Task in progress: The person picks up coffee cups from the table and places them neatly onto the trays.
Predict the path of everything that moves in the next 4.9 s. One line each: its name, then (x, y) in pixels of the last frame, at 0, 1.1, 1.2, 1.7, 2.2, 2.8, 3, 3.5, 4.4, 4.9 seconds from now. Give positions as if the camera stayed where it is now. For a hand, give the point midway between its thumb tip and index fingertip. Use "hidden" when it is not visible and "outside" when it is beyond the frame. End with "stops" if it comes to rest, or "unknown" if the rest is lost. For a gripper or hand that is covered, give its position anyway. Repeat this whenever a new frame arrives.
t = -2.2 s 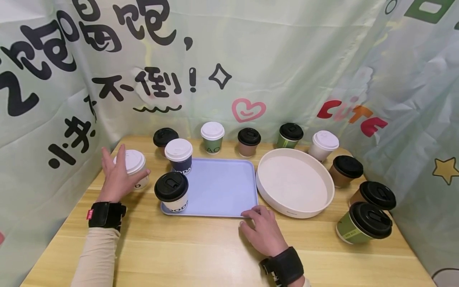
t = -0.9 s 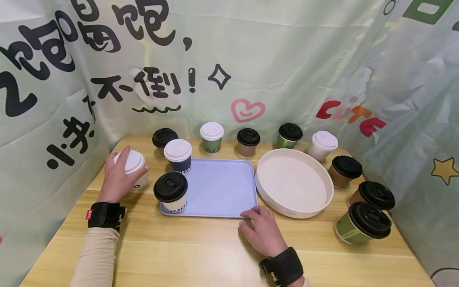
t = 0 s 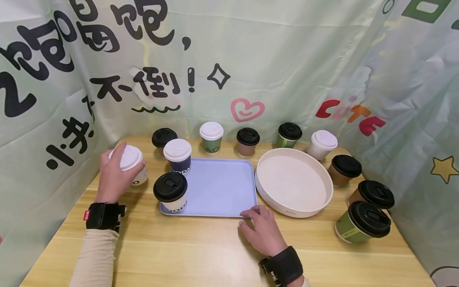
white paper cup with white lid: (132, 164) (131, 153) (130, 152) (138, 153) (148, 151) (159, 145) (167, 142) (187, 138) (201, 140) (205, 144)
left hand: (135, 152) (134, 143) (134, 143) (141, 144) (155, 144) (170, 143) (179, 139) (199, 137) (212, 140) (212, 139)

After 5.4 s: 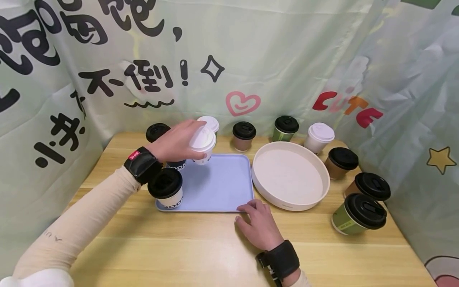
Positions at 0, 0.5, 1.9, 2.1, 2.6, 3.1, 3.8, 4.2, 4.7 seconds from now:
white paper cup with white lid: (203, 145) (205, 149) (206, 153) (205, 154) stops
left hand: (209, 139) (210, 142) (211, 147) (211, 148) (210, 149) (211, 151) (209, 154) (210, 154) (219, 142)

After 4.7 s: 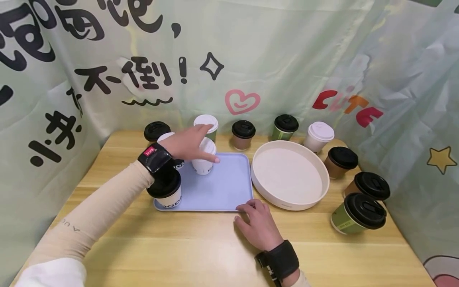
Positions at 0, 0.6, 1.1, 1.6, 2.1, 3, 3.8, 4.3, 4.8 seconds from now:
brown paper cup with black lid: (156, 132) (156, 132) (156, 132) (156, 132) (156, 132) (156, 132) (159, 134) (153, 137) (123, 115)
left hand: (219, 141) (133, 91) (131, 115) (143, 125) (152, 127) (158, 128) (161, 131) (155, 132) (125, 110)

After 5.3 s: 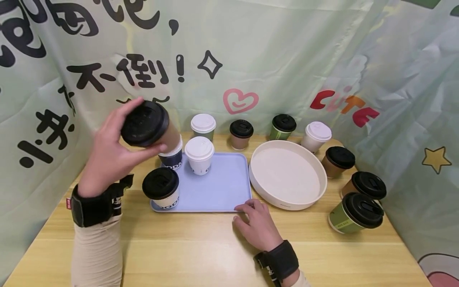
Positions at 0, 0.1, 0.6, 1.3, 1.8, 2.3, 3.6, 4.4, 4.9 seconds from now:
brown paper cup with black lid: (151, 128) (161, 138) (184, 161) (193, 177) (193, 182) (195, 183) (202, 189) stops
left hand: (156, 126) (165, 135) (190, 158) (201, 172) (198, 179) (201, 179) (211, 188) stops

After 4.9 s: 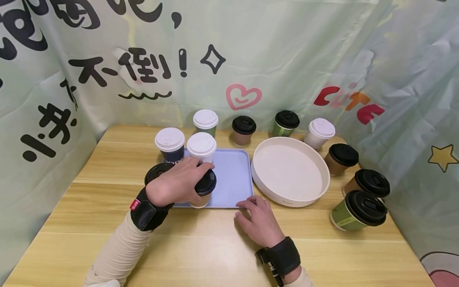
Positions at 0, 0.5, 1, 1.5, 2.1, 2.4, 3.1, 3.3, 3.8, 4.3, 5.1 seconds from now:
left hand: (210, 184) (209, 185) (208, 186) (209, 185) (209, 185) (208, 185) (210, 185) (210, 184) (213, 179) (202, 135) (207, 118)

